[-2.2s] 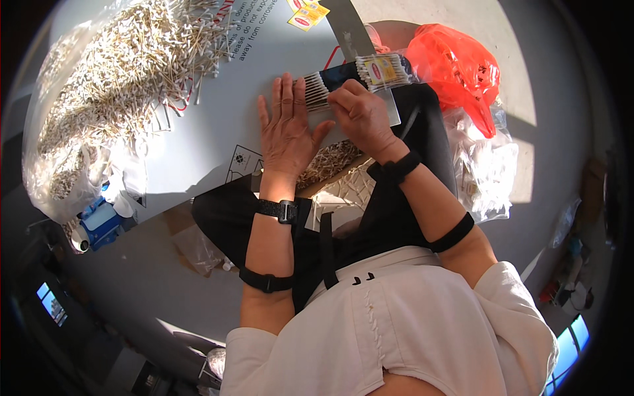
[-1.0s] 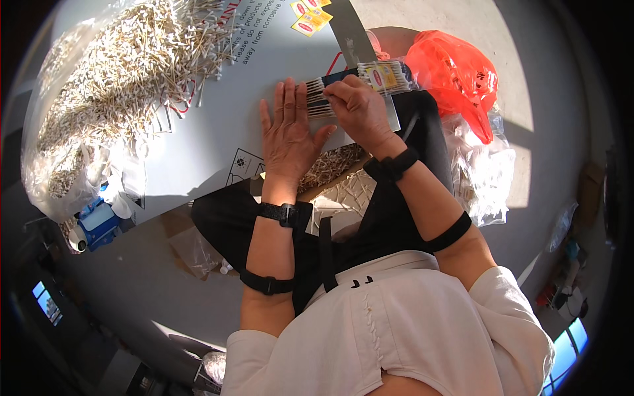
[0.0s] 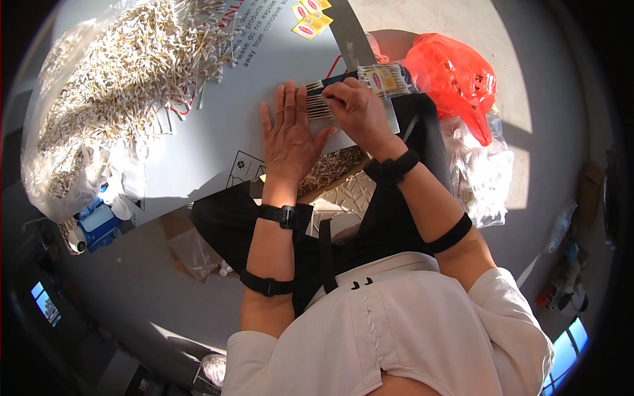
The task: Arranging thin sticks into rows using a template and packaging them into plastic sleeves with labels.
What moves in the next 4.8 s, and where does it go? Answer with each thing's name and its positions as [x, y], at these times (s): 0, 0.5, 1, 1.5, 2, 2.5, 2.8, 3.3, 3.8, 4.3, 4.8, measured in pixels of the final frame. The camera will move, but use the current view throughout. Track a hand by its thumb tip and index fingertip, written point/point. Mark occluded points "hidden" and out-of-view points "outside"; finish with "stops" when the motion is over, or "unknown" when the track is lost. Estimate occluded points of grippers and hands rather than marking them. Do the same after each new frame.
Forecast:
clear plastic sleeve of swabs with yellow label: [383, 79] [383, 79] [372, 81] [370, 81] [379, 83] [380, 81] [378, 81] [383, 77] stops
row of cotton swabs: [313, 101] [313, 101] [314, 99] [330, 93] [347, 86] [357, 84] hidden hidden hidden hidden hidden
row of cotton swabs: hidden hidden hidden hidden hidden hidden hidden [196, 95] [254, 63] [277, 92] [272, 91]
right hand: [327, 100]/[327, 92] [329, 113]/[316, 82] [361, 84]/[361, 52] [369, 89]/[370, 58] [397, 68]/[411, 45] [395, 61]/[383, 55] [392, 62]/[382, 54] [368, 80]/[365, 78] [320, 102]/[320, 98] [304, 80]/[299, 74] [311, 107]/[313, 104]

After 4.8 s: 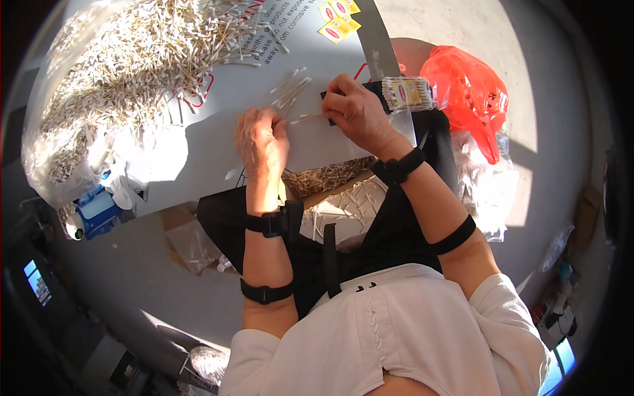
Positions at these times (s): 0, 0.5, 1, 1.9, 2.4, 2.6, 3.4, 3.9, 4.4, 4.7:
row of cotton swabs: [290, 92] [305, 95] [318, 106] [315, 109] stops
left hand: [282, 125]/[275, 123] [302, 104]/[296, 91] [332, 129]/[306, 91] [322, 134]/[303, 94] [327, 129]/[298, 93] [309, 112]/[277, 87] [283, 90]/[284, 84] [256, 67]/[252, 66] [258, 53]/[254, 47] [300, 80]/[297, 76]
right hand: [330, 112]/[332, 110] [340, 111]/[341, 97] [338, 89]/[329, 70] [340, 120]/[337, 117] [342, 109]/[336, 84] [337, 106]/[332, 78] [343, 102]/[342, 80] [340, 104]/[339, 83] unknown

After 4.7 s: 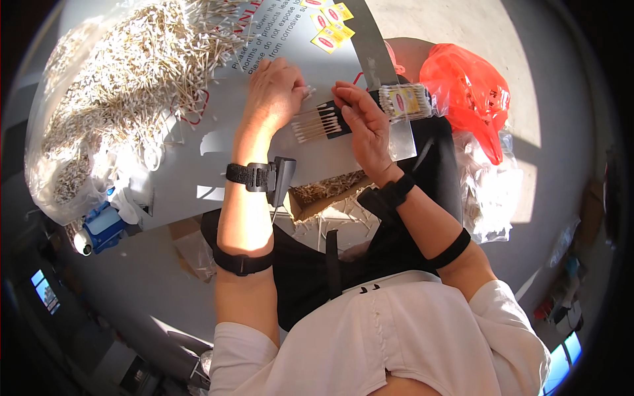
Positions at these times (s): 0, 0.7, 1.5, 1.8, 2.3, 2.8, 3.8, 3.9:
left hand: [296, 90]/[292, 86] [286, 104]/[279, 81] [283, 107]/[278, 86] [246, 92]/[240, 94] [255, 90]/[251, 93] [286, 102]/[288, 86] [335, 148]/[296, 105] [340, 153]/[304, 108]
right hand: [342, 109]/[338, 91] [336, 94]/[328, 78] [344, 95]/[335, 78] [355, 95]/[343, 78] [352, 94]/[341, 80] [352, 80]/[337, 67] [355, 108]/[350, 100] [351, 117]/[349, 114]

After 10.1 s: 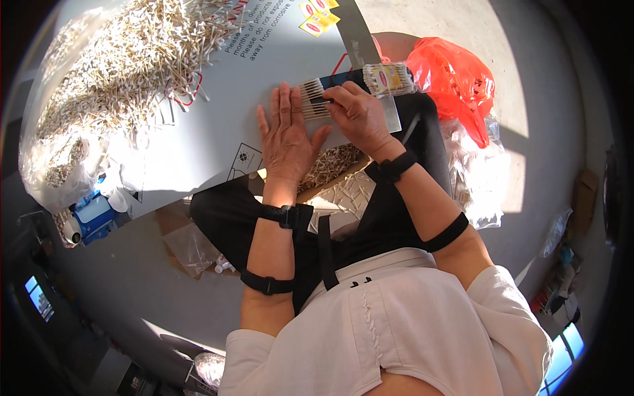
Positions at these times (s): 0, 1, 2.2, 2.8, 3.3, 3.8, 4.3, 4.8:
right hand: [330, 105]/[328, 98] [325, 102]/[323, 88] [268, 58]/[272, 56] [312, 73]/[310, 74] [323, 79]/[319, 58] [325, 74]/[317, 57] [329, 114]/[313, 85] [328, 112]/[313, 87]

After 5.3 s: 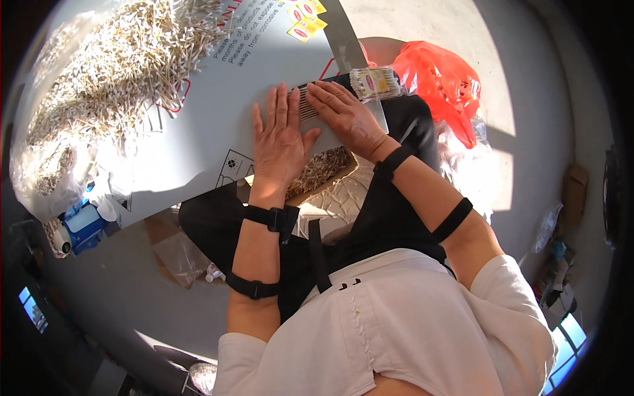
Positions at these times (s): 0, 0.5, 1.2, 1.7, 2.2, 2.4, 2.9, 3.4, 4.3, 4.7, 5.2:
row of cotton swabs: [304, 103] [319, 98] [343, 90] [345, 91] [339, 92] [335, 95] [344, 90] hidden hidden hidden hidden
right hand: [327, 119]/[309, 94] [364, 91]/[361, 63] [408, 68]/[400, 60] [379, 70]/[375, 66] [379, 71]/[374, 67] [381, 72]/[377, 68] [379, 71]/[376, 68] [380, 71]/[376, 67] [378, 73]/[377, 69] [375, 71]/[371, 67] [374, 76]/[374, 67]

